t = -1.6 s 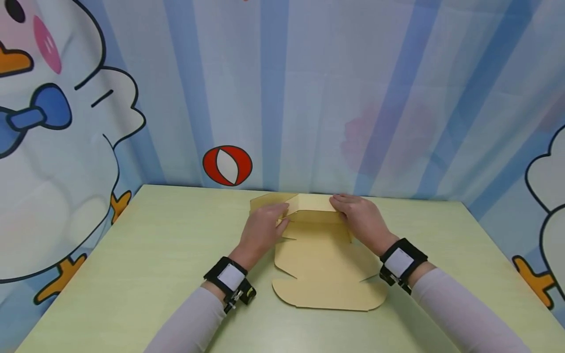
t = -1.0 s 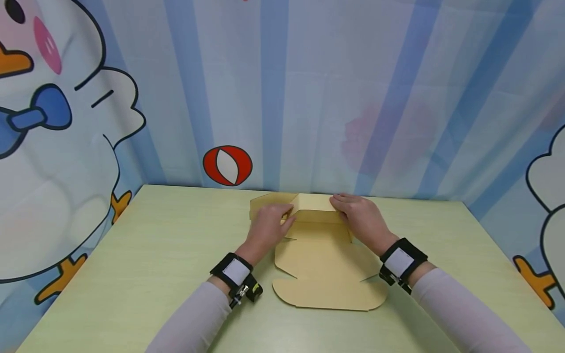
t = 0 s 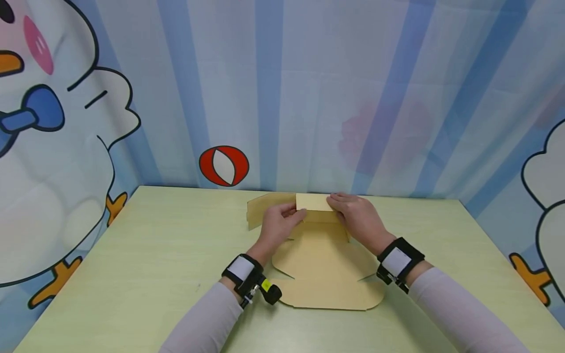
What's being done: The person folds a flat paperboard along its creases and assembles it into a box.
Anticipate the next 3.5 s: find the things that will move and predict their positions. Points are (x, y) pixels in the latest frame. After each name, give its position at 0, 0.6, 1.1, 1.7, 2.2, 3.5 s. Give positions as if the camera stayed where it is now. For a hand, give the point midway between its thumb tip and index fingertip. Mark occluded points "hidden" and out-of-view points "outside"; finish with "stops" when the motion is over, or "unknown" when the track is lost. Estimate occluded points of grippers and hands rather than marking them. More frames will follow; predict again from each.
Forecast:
left hand: (302, 206) (304, 205) (304, 205) (299, 207) (274, 213) unknown

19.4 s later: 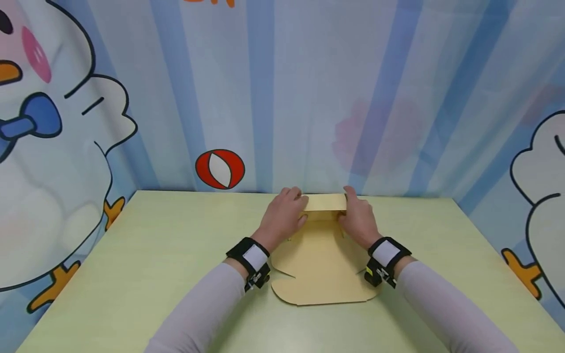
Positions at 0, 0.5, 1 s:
left hand: (303, 205) (292, 201) unknown

